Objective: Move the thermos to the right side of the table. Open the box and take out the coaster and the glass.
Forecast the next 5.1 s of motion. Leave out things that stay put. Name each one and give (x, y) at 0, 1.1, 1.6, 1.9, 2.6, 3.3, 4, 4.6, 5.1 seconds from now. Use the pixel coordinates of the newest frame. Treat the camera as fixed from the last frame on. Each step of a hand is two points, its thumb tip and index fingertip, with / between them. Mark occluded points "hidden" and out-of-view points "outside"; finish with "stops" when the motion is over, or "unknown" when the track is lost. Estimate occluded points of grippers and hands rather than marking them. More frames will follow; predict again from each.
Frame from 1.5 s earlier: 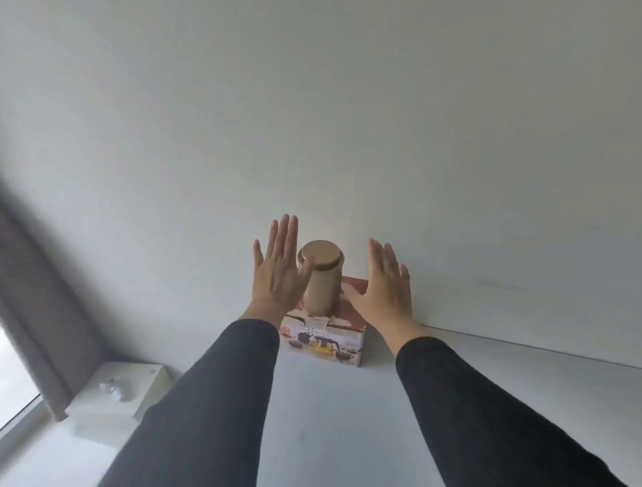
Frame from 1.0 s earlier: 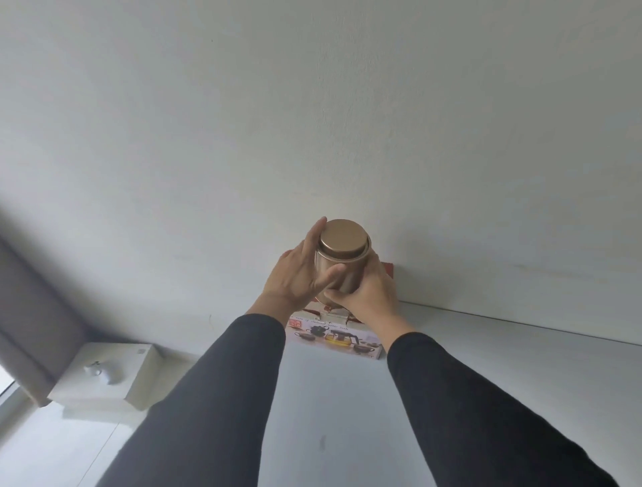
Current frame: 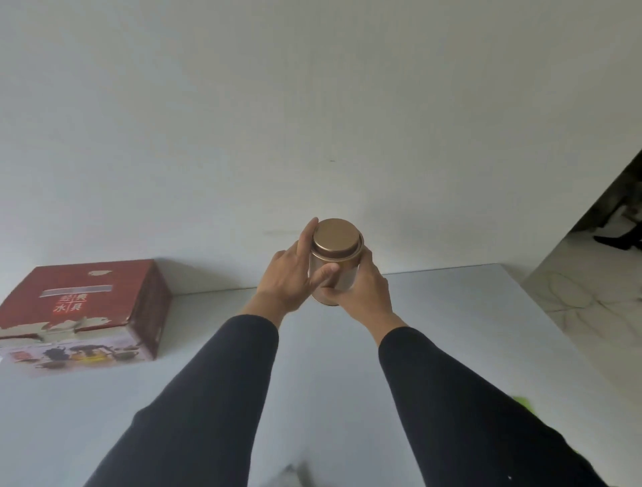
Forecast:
bronze cylindrical thermos: (336, 259) (397, 267) (390, 273) stops
red cardboard box: (85, 314) (85, 314) (85, 314) (85, 314) (85, 314) (90, 343) (64, 380) (54, 387) (62, 371)
left hand: (339, 260)/(314, 215) (398, 268)/(384, 237) (376, 281)/(356, 247) (271, 284)/(244, 249) (7, 310)/outside outside outside outside outside
right hand: (319, 284)/(351, 243) (392, 287)/(407, 259) (384, 300)/(405, 284) (299, 304)/(328, 280) (103, 304)/(152, 295) (100, 343)/(126, 334) (47, 432)/(53, 427) (58, 431)/(53, 434) (86, 318)/(105, 304)

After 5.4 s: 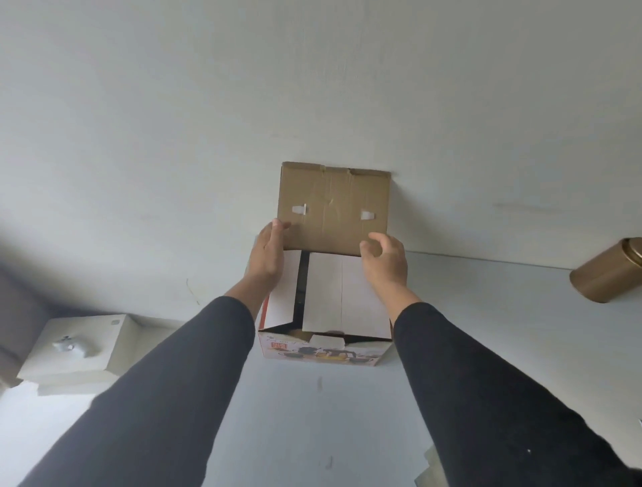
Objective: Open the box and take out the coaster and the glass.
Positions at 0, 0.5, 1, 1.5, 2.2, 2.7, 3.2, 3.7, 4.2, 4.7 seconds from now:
round wooden coaster: hidden hidden (353, 286) (353, 286) (354, 288) (353, 285) (351, 287) (376, 264) (538, 266) (534, 291)
round wooden coaster: hidden hidden hidden hidden hidden hidden (318, 324) (327, 308) (448, 254) (465, 289)
left hand: (274, 220)/(291, 224) (304, 269)/(288, 243) (259, 298)/(266, 264) (288, 315)/(260, 306) (328, 335)/(326, 321) (309, 336)/(316, 320) (304, 323)/(320, 318) (333, 299)/(323, 275) (440, 240)/(427, 246) (461, 280)/(449, 285)
right hand: (367, 240)/(370, 233) (307, 309)/(306, 299) (351, 317)/(348, 296) (401, 339)/(416, 325) (343, 315)/(363, 278) (342, 313)/(359, 269) (341, 318)/(354, 276) (355, 293)/(380, 233) (513, 293)/(544, 236) (522, 307)/(536, 270)

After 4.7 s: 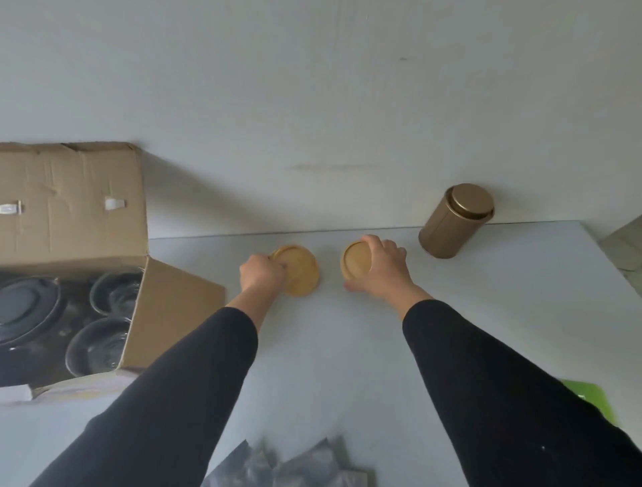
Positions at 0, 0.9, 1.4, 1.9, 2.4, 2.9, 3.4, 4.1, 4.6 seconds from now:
round wooden coaster: (360, 261) (355, 249) (355, 249) (357, 251) stops
round wooden coaster: (295, 270) (304, 250) (305, 250) (299, 254) stops
glass cup with black handle: (98, 348) (98, 348) (98, 348) (98, 348) (98, 348) (98, 348) (88, 334) (137, 314) (343, 307)
left hand: (281, 262)/(275, 269) (322, 263)/(286, 228) (326, 268)/(288, 222) (275, 255)/(241, 208) (54, 332)/(28, 288) (34, 357)/(3, 307) (27, 357)/outside (69, 340)/(47, 284) (289, 354)/(256, 313)
right hand: (344, 282)/(363, 237) (342, 267)/(348, 234) (342, 269)/(350, 227) (314, 240)/(335, 204) (110, 321)/(148, 273) (56, 370)/(123, 315) (52, 368)/(126, 297) (95, 346)/(155, 282) (314, 325)/(357, 281)

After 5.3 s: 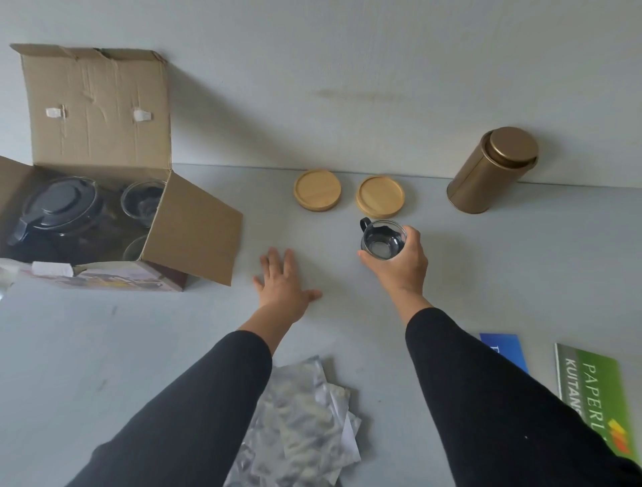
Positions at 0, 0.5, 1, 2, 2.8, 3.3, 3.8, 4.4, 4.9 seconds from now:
glass cup with black handle: (144, 201) (144, 201) (144, 201) (143, 202) (218, 208) (297, 242) (304, 241) (297, 249) (297, 249)
left hand: (314, 286)/(284, 246) (308, 290)/(277, 254) (192, 310)/(177, 302) (148, 328)/(93, 292) (182, 325)/(114, 306) (223, 323)/(152, 294) (222, 323)/(154, 294) (179, 331)/(107, 305) (174, 333)/(107, 299)
right hand: (359, 252)/(397, 228) (357, 250)/(409, 214) (179, 225)/(226, 178) (120, 227)/(163, 178) (183, 224)/(237, 193) (266, 252)/(309, 228) (277, 253)/(320, 225) (129, 232)/(132, 210) (154, 249)/(125, 237)

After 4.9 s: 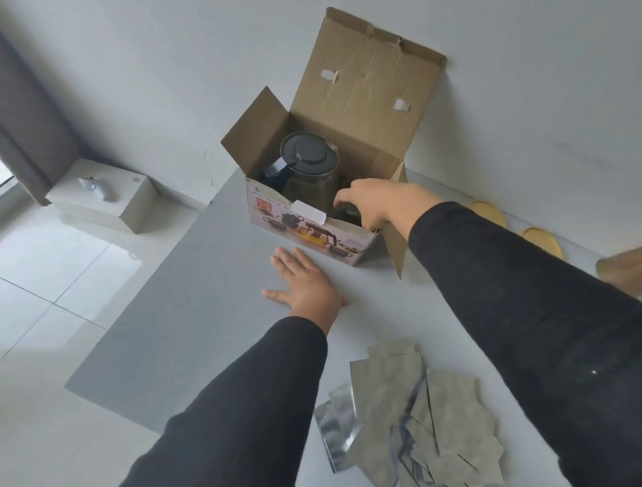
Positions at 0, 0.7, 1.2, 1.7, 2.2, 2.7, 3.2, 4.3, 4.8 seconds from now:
glass cup with black handle: (348, 212) (344, 214) (356, 184) (471, 236) (477, 320) (474, 311) (468, 312) stops
glass cup with black handle: (358, 193) (358, 193) (358, 193) (358, 193) (358, 193) (358, 193) (358, 193) hidden (352, 177)
left hand: (343, 301)/(292, 248) (336, 300)/(292, 244) (340, 300)/(294, 243) (343, 301)/(311, 250) (338, 296)/(311, 255) (337, 294)/(310, 256) (340, 289)/(292, 251) (339, 290)/(283, 254) (337, 285)/(286, 245)
right hand: (366, 223)/(334, 202) (356, 227)/(335, 205) (356, 210)/(352, 166) (458, 252)/(473, 217) (460, 331)/(485, 302) (456, 324)/(478, 299) (487, 284)/(502, 259) (344, 207)/(370, 170) (332, 193)/(372, 155)

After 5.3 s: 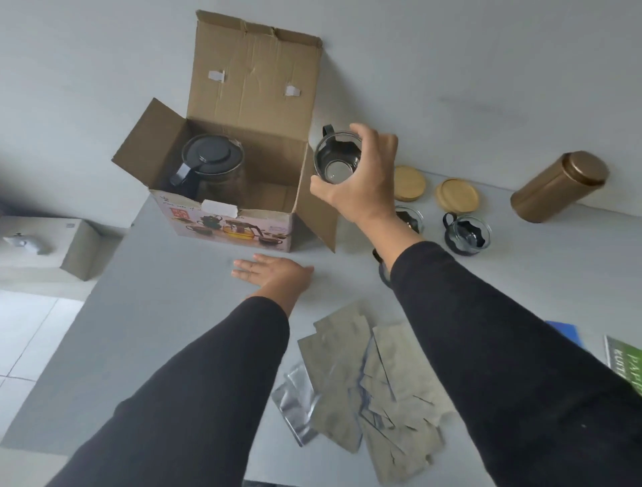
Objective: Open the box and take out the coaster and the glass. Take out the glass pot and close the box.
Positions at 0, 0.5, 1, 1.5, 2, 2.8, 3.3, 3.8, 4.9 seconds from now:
glass cup with black handle: (339, 159) (469, 255) (456, 278) (457, 275) (471, 278) stops
glass teapot with black lid: (213, 168) (213, 168) (213, 168) (213, 168) (213, 168) (213, 168) (209, 161) (223, 157) (237, 137)
left hand: (308, 266)/(249, 255) (357, 285)/(301, 261) (352, 285)/(301, 260) (349, 282)/(300, 256) (320, 282)/(282, 278) (232, 276)/(172, 239) (217, 262)/(175, 237) (211, 257)/(176, 236) (170, 183)/(183, 207)
right hand: (312, 181)/(349, 134) (446, 266)/(486, 238) (441, 290)/(471, 262) (445, 290)/(477, 254) (430, 245)/(454, 214) (207, 180)/(224, 197) (160, 171)/(183, 186) (178, 159)/(194, 174) (200, 145)/(206, 158)

